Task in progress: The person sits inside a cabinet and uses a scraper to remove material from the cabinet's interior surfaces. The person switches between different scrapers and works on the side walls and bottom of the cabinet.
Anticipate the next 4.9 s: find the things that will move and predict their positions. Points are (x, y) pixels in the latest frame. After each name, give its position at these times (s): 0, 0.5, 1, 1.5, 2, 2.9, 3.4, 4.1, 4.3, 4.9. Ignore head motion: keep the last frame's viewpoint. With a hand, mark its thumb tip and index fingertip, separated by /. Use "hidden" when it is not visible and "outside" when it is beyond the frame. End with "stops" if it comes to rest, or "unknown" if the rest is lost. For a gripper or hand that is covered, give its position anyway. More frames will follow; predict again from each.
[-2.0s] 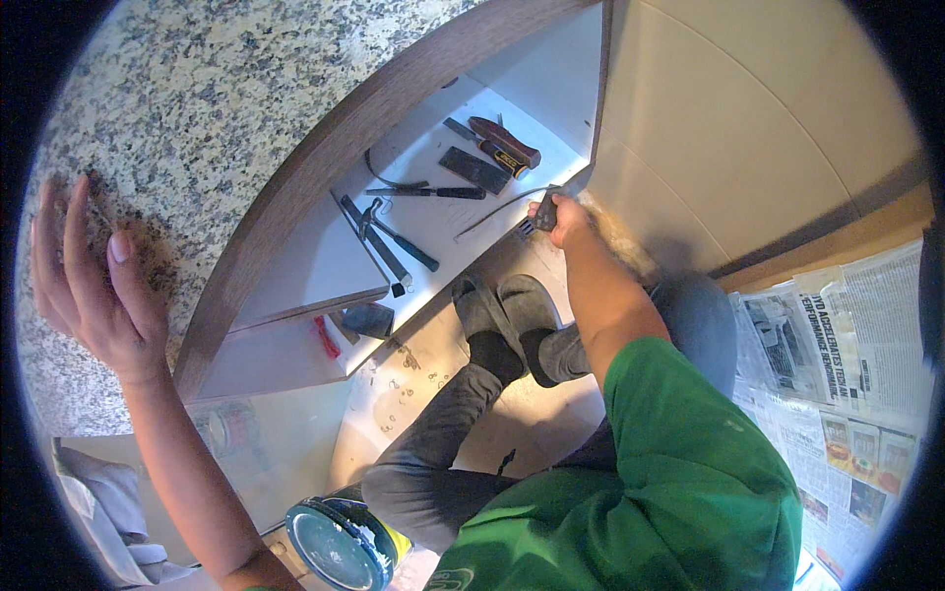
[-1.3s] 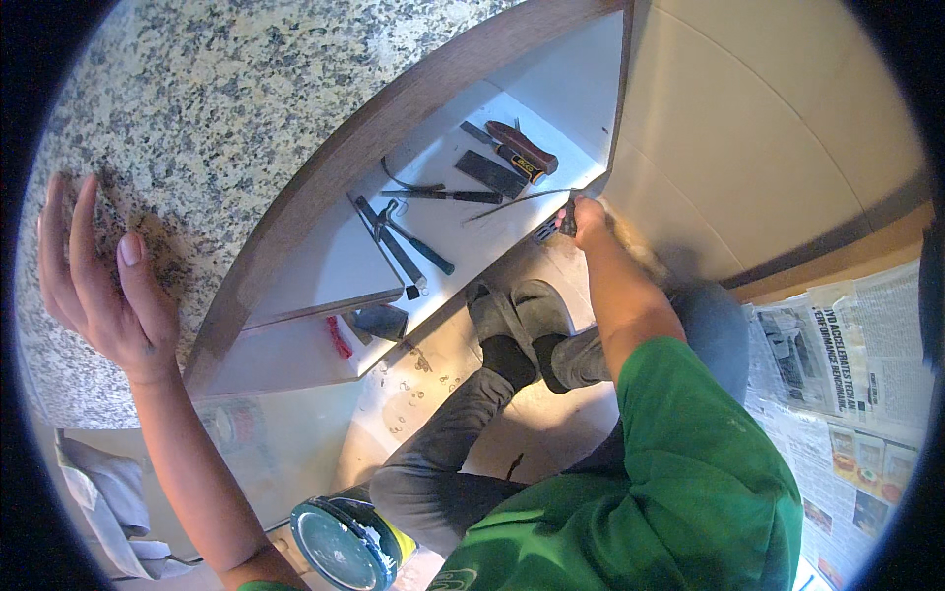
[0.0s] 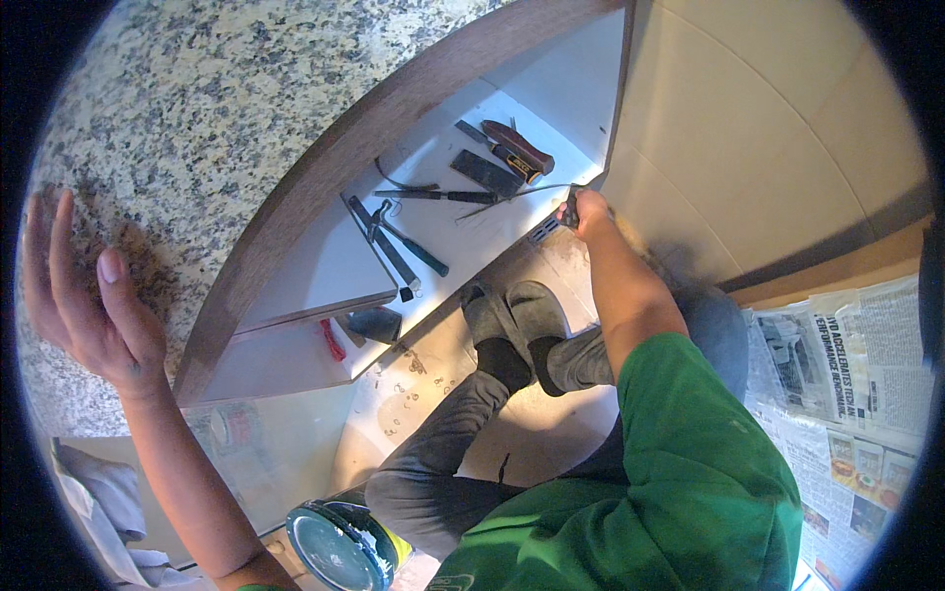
metal scraper with black MaxSell handle: (570, 208) (569, 211) (581, 210) (574, 205) (579, 205) (571, 209) (536, 245) (548, 276) (538, 276) (531, 265)
thin curved dark strip: (509, 197) (514, 207) (520, 199) (514, 202) (516, 200) (518, 210) (494, 249) hidden hidden hidden
left hand: (88, 244)/(65, 193) (105, 227)/(79, 176) (95, 232)/(72, 180) (95, 235)/(71, 183) (95, 233)/(71, 186) (112, 220)/(87, 171) (126, 205)/(99, 158) (372, 294)/(357, 276) (502, 310)/(462, 265) (467, 282)/(472, 300)
right hand: (578, 190)/(571, 192) (578, 191)/(568, 193) (586, 190)/(576, 193) (580, 183)/(571, 187) (585, 185)/(576, 188) (577, 190)/(566, 195) (527, 240)/(525, 240) (536, 278)/(520, 281) (532, 289)/(523, 293) (531, 290)/(507, 274)

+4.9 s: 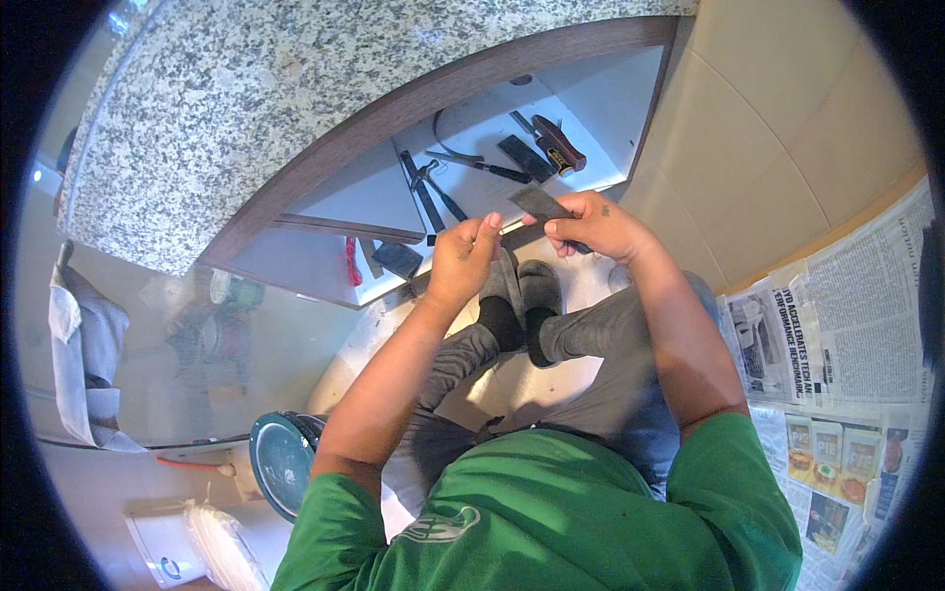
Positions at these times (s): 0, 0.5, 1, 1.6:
metal scraper with black MaxSell handle: (549, 217) (541, 209) (515, 189) (553, 175)
left hand: (497, 218)/(495, 239) (501, 208)/(514, 207) (479, 200)/(483, 202) (512, 193)/(519, 209)
right hand: (546, 234)/(529, 222) (548, 236)/(531, 191) (575, 165)/(578, 169) (571, 165)/(560, 180)

